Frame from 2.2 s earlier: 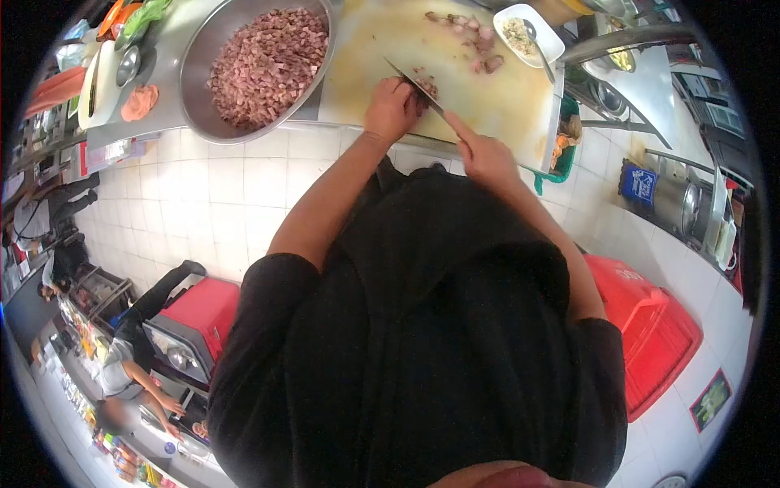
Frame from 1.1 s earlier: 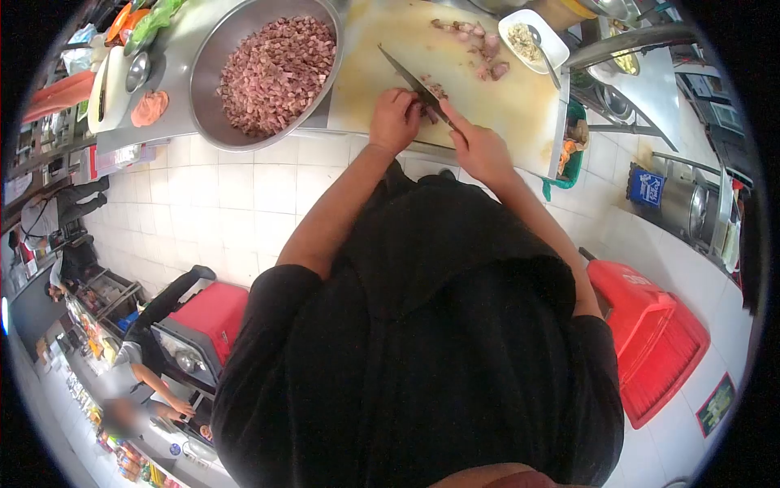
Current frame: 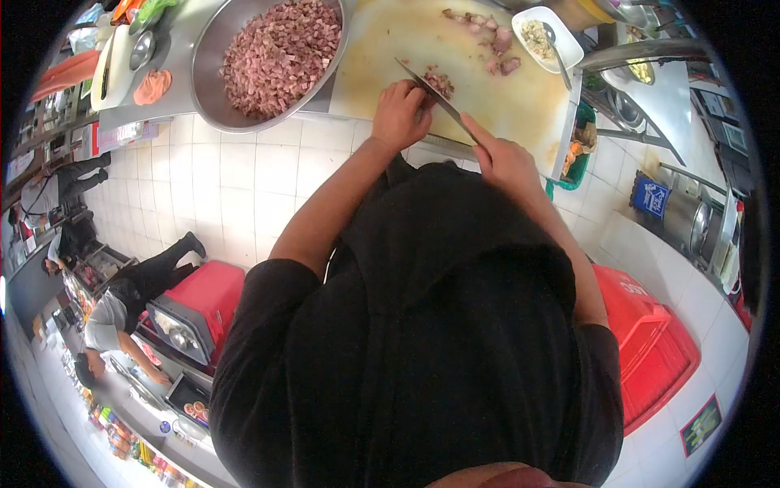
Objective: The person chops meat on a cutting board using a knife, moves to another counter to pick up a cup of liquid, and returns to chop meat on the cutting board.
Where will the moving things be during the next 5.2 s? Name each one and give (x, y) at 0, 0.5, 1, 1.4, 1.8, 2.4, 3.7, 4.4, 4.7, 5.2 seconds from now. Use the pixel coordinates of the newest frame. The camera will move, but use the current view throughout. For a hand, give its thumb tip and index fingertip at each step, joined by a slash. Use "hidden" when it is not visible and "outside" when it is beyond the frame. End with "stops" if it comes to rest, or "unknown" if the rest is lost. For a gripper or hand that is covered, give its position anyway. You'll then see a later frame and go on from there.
chef's knife with wooden handle: (440, 100) (428, 87) (430, 95) (428, 89) (428, 99) (425, 98) (412, 91) (406, 82) (400, 82) (450, 70)
left hand: (425, 109)/(425, 97) (426, 105)/(425, 95) (427, 106)/(421, 95) (427, 110)/(420, 94) (418, 105)/(415, 92) (411, 103)/(412, 96) (406, 106)/(409, 99) (393, 101)/(398, 94) (379, 102)/(381, 95) (387, 103)/(384, 85)
right hand: (476, 149)/(464, 114) (457, 128)/(448, 95) (463, 140)/(449, 104) (459, 136)/(450, 99) (459, 144)/(448, 106) (456, 148)/(445, 110) (439, 142)/(432, 107) (434, 125)/(425, 89) (423, 115)/(417, 77) (465, 118)/(469, 84)

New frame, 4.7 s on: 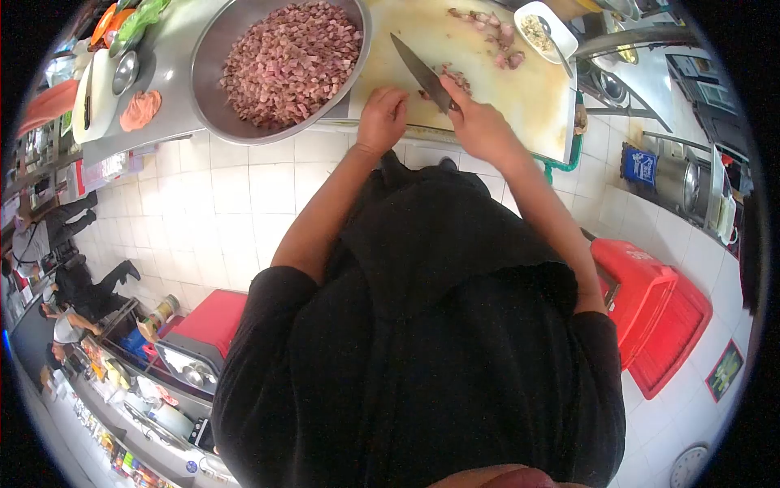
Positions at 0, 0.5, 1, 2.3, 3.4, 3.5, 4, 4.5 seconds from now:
chef's knife with wooden handle: (428, 81) (473, 67) (511, 138) (459, 60) (536, 113) (541, 120) (552, 123) (516, 108)
first portion of pink meat: (453, 82) (453, 82) (451, 90) (276, 49) hidden hidden hidden hidden
second portion of pink meat: (509, 60) (509, 60) (509, 60) (509, 60) (518, 55) (513, 56) (515, 73) (465, 94)
left hand: (402, 102)/(405, 95) (410, 103)/(407, 84) (448, 88)/(440, 60) (277, 32)/(268, 21) (520, 68)/(529, 58) (516, 70)/(523, 62) (511, 78)/(519, 72) (454, 113)/(466, 106)
right hand: (454, 112)/(445, 75) (491, 112)/(492, 80) (514, 174)/(524, 155) (467, 121)/(481, 79) (532, 156)/(540, 140) (541, 160)/(549, 142) (549, 164)/(559, 145) (530, 157)/(538, 129)

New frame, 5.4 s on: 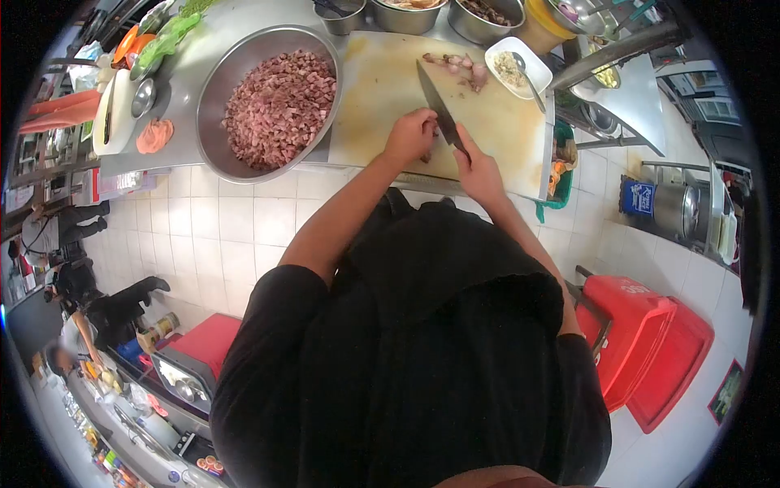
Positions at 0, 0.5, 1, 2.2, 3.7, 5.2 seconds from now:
chef's knife with wooden handle: (441, 112) (420, 95) (431, 102) (424, 129) (461, 122) (448, 120)
left hand: (432, 123)/(435, 118) (406, 125)/(408, 118) (417, 154)/(420, 149) (424, 148)/(423, 145) (422, 148)/(424, 142) (441, 147)/(444, 138)
right hand: (457, 153)/(459, 124) (438, 141)/(440, 109) (450, 150)/(451, 118) (454, 174)/(445, 143) (477, 166)/(480, 134) (461, 162)/(463, 133)

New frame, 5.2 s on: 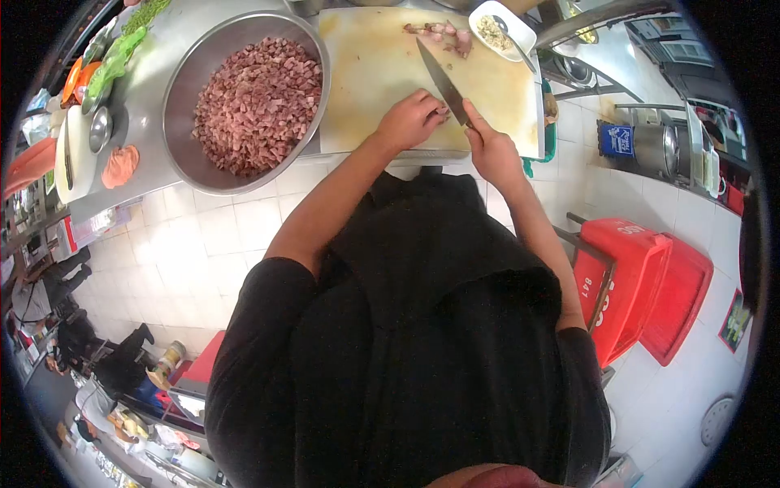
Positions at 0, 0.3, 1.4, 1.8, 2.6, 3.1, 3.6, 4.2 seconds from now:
chef's knife with wooden handle: (448, 90) (445, 89) (447, 102) (444, 92) (449, 101) (444, 104) (439, 102) (424, 96)
left hand: (442, 118)/(443, 109) (438, 117)/(440, 111) (437, 112)/(436, 109) (438, 111)/(438, 106) (437, 114)/(435, 110) (432, 115)/(432, 111) (427, 113)/(428, 110) (422, 113)/(424, 108)
right hand: (467, 133)/(466, 102) (470, 118)/(461, 89) (475, 147)/(467, 113) (465, 137)/(463, 103) (468, 146)/(466, 112) (463, 147)/(463, 114) (466, 152)/(461, 117) (452, 142)/(445, 111)

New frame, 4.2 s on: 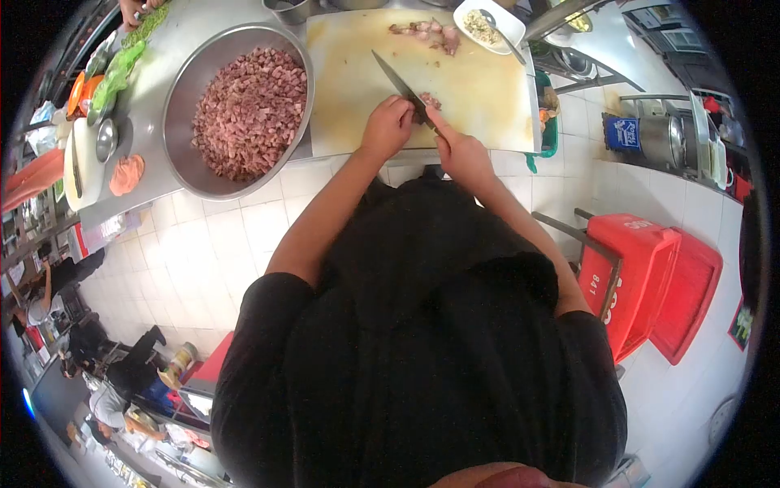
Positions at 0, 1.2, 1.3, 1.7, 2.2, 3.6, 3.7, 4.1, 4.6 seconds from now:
chef's knife with wooden handle: (408, 95) (400, 94) (400, 98) (395, 95) (423, 83) (427, 80) (449, 78) (459, 88) (464, 92)
second portion of pink meat: (424, 109) (409, 113) (417, 107) stops
left hand: (409, 112)/(411, 108) (392, 113)/(395, 106) (386, 114)/(388, 106) (374, 112)/(376, 105) (387, 118)/(389, 109) (381, 113)/(380, 96) stops
right hand: (440, 140)/(430, 109) (430, 120)/(416, 88) (430, 128)/(417, 94) (424, 126)/(412, 92) (444, 126)/(442, 92) (454, 126)/(451, 90) (475, 125)/(470, 92) (484, 131)/(477, 104) (498, 137)/(488, 107)

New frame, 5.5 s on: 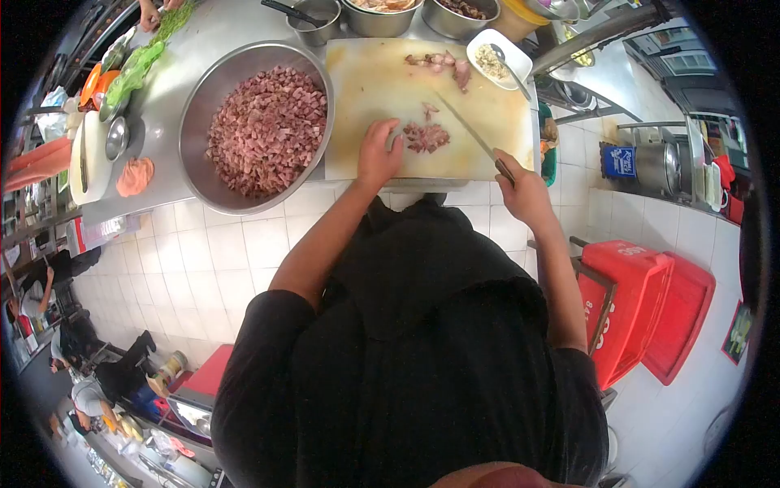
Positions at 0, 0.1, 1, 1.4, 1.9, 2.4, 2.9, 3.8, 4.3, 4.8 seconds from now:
chef's knife with wooden handle: (473, 134) (475, 128) (422, 89) (418, 88) (428, 89) (498, 149) (437, 144) (412, 118) (429, 133) (429, 133)
second portion of pink meat: (427, 138) (427, 138) (427, 138) (427, 138) (427, 138) (427, 138) (430, 135) (241, 138) hidden hidden
left hand: (399, 139)/(396, 124) (399, 133)/(397, 119) (426, 118)/(425, 110) (425, 119)/(422, 115) (406, 134)/(402, 122) (410, 134)/(396, 113) (444, 129)/(439, 113) (228, 124)/(226, 118) (239, 122)/(236, 107) (262, 140)/(254, 128)
right hand: (500, 176)/(496, 149) (497, 171)/(497, 145) (454, 126)/(446, 97) (451, 122)/(443, 93) (467, 122)/(457, 93) (512, 187)/(514, 163) (440, 182)/(448, 160) (438, 163)/(438, 134) (482, 146)/(493, 128) (530, 75)/(526, 74)

